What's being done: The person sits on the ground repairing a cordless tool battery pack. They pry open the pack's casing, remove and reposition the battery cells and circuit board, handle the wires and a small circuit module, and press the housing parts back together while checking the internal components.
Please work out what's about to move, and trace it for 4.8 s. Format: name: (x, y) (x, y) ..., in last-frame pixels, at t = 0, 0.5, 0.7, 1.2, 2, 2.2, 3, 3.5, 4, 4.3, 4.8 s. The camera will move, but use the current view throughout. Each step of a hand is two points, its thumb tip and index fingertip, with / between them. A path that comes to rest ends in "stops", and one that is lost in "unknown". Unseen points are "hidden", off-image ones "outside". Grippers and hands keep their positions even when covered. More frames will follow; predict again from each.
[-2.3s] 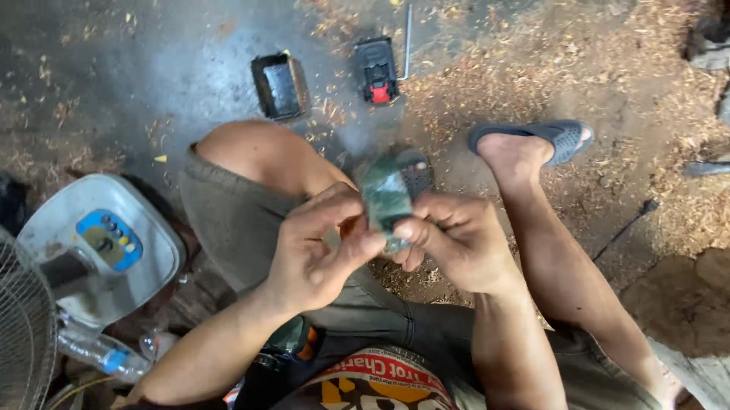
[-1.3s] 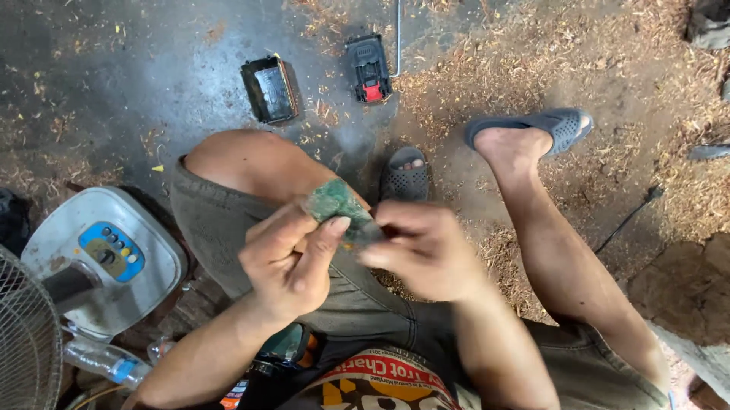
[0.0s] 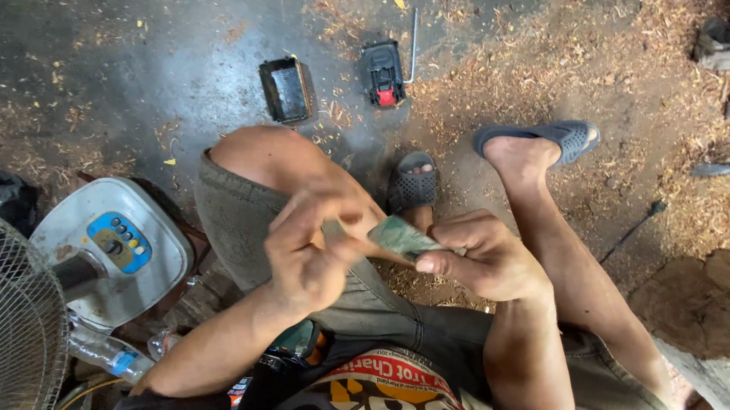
green insulating sheet: (404, 239) (417, 245) (429, 252) (422, 244) (446, 216) (430, 235) (461, 222) (432, 216) (422, 214) (417, 219) (418, 207)
left hand: (361, 219)/(360, 221) (392, 224)/(389, 207) (418, 249)/(415, 235) (397, 242)/(397, 245) (387, 228)/(389, 178) (420, 248)/(419, 232) (402, 245)/(402, 232) (400, 230)/(402, 232) (396, 231)/(397, 233) (391, 231)/(393, 235) (390, 223)/(394, 224)
right hand: (417, 262)/(433, 265) (448, 267)/(453, 267) (435, 267)/(444, 265) (461, 265)/(458, 263) (466, 223)/(464, 230) (437, 244)/(430, 246) (493, 221)/(486, 221) (422, 236)/(424, 217) (469, 219)/(454, 188) (552, 168)/(540, 164) (511, 194)/(490, 194)

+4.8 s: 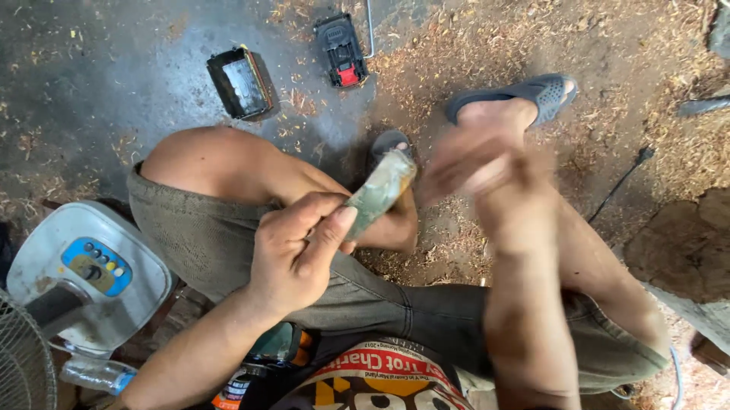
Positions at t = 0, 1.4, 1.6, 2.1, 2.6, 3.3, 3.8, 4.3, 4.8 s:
battery pack with orange cells and circuit board: (279, 347) (279, 347) (269, 351) (221, 372) (473, 204) (417, 133) (462, 139) (443, 145) (449, 156)
green insulating sheet: (379, 194) (375, 195) (381, 184) (406, 189) (512, 301) (438, 282) (442, 259) (517, 205) (507, 219)
green insulating sheet: (271, 341) (271, 341) (250, 349) hidden hidden hidden hidden hidden hidden
left hand: (350, 215)/(357, 215) (284, 401)/(244, 324) (297, 375)/(271, 319) (194, 353)/(213, 294) (444, 140)/(493, 97) (383, 109)/(389, 60) (436, 136)/(428, 76) (433, 135)/(428, 75) (433, 157)/(429, 90)
right hand: (472, 169)/(453, 170) (392, 191)/(386, 191) (401, 188)/(388, 186) (417, 210)/(411, 202) (532, 317)/(533, 297) (447, 311)/(450, 290) (445, 277)/(452, 265) (519, 223)/(521, 181) (477, 208)/(461, 162)

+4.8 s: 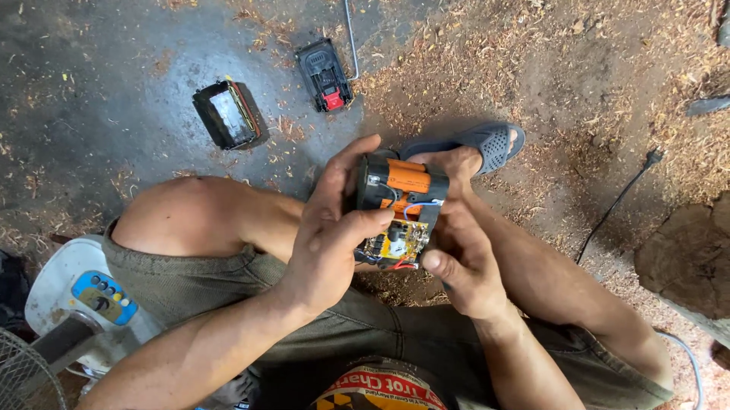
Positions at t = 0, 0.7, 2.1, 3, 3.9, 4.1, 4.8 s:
battery pack with orange cells and circuit board: (397, 211) (420, 215) (381, 169) (390, 181) (384, 208) (396, 230) (412, 237)
green insulating sheet: (471, 259) (458, 281) (440, 264) (459, 270) (507, 292) (460, 270) (470, 245)
left hand: (379, 215)/(375, 141) (392, 236)/(385, 140) (390, 187)/(343, 134) (405, 201)/(352, 140) (364, 238)/(361, 125) (353, 247)/(385, 141) (416, 280)/(389, 163)
right hand: (434, 255)/(424, 201) (460, 260)/(426, 209) (428, 264)/(414, 238) (423, 268)/(458, 240) (507, 295)/(521, 245) (492, 265)/(503, 232) (487, 252)/(508, 251)

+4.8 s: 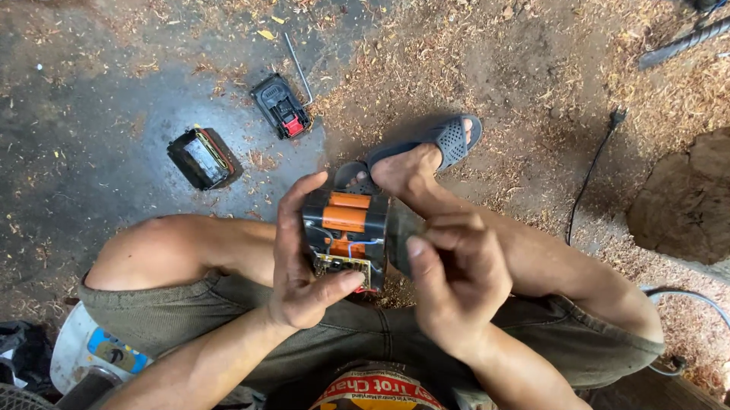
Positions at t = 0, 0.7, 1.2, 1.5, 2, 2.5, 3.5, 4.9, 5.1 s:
battery pack with orange cells and circuit board: (346, 239) (344, 242) (345, 247) (331, 236) (326, 234) (334, 236) (348, 249) (353, 203) (382, 195)
green insulating sheet: (401, 237) (377, 251) (375, 241) (370, 234) (370, 232) (368, 241) (374, 261) hidden hidden
green insulating sheet: hidden hidden hidden hidden hidden hidden hidden (320, 203) (363, 209)
left hand: (351, 278)/(316, 176) (323, 270)/(329, 175) (324, 275)/(335, 180) (323, 268)/(309, 169) (331, 270)/(295, 170) (316, 253)/(319, 160) (333, 260)/(354, 179) (316, 213)/(310, 156) (331, 221)/(326, 158)
right hand: (419, 241)/(436, 236) (353, 300)/(380, 244) (380, 279)/(385, 241) (361, 288)/(377, 242) (361, 281)/(374, 240) (373, 305)/(374, 251) (369, 332)/(372, 251) (380, 261)/(396, 183) (394, 255)/(405, 172)

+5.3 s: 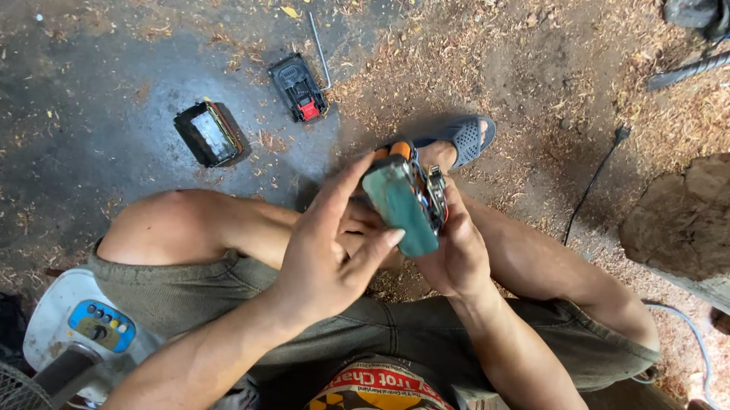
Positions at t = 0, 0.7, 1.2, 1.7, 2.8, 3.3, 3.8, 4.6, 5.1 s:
battery pack with orange cells and circuit board: (409, 196) (414, 199) (418, 213) (465, 175) (498, 196) (489, 206) (499, 207) (473, 213) (462, 211)
green insulating sheet: (400, 210) (409, 232) (423, 261) (460, 279) (435, 215) (423, 217) (448, 223) (433, 233) (430, 241)
left hand: (394, 234)/(365, 154) (386, 220)/(375, 203) (401, 292)/(408, 276) (429, 350)/(438, 335) (399, 271)/(393, 233) (422, 251)/(418, 250) (428, 265)/(418, 189) (451, 276)/(434, 165) (447, 275)/(427, 160)
right hand: (453, 224)/(426, 172) (455, 245)/(442, 177) (457, 252)/(428, 188) (502, 205)/(445, 188) (558, 222)/(479, 173) (552, 231)/(475, 209) (558, 248)/(488, 189) (526, 243)/(462, 192) (513, 253)/(477, 192)

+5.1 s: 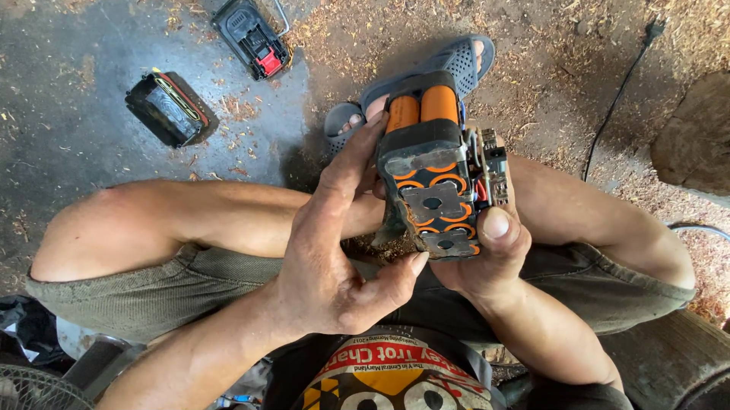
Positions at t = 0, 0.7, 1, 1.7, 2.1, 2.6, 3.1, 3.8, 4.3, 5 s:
battery pack with orange cells and circuit board: (436, 171) (429, 170) (426, 172) (403, 195) (421, 185) (435, 160) (424, 132) (347, 124) (246, 55) (291, 116)
green insulating sheet: hidden hidden hidden (415, 124) (440, 135) hidden hidden hidden (295, 10) (336, 98)
green insulating sheet: (394, 216) (388, 220) (379, 212) (251, 121) (191, 79) (113, 139) (166, 141) hidden hidden hidden
left hand: (415, 255)/(365, 120) (399, 254)/(356, 131) (398, 247)/(390, 151) (350, 225)/(361, 214) (178, 156)/(182, 145) (313, 188)/(322, 165) (212, 168)/(222, 162) (220, 141)/(228, 111) (249, 97)/(242, 17) (283, 125)/(280, 69)
right hand: (495, 220)/(456, 142) (480, 216)/(424, 155) (482, 208)/(402, 164) (426, 269)/(466, 156) (420, 246)/(488, 165) (423, 215)/(498, 150) (419, 179)/(470, 118) (339, 159)/(381, 110) (245, 157)/(345, 69) (362, 193)/(365, 145)

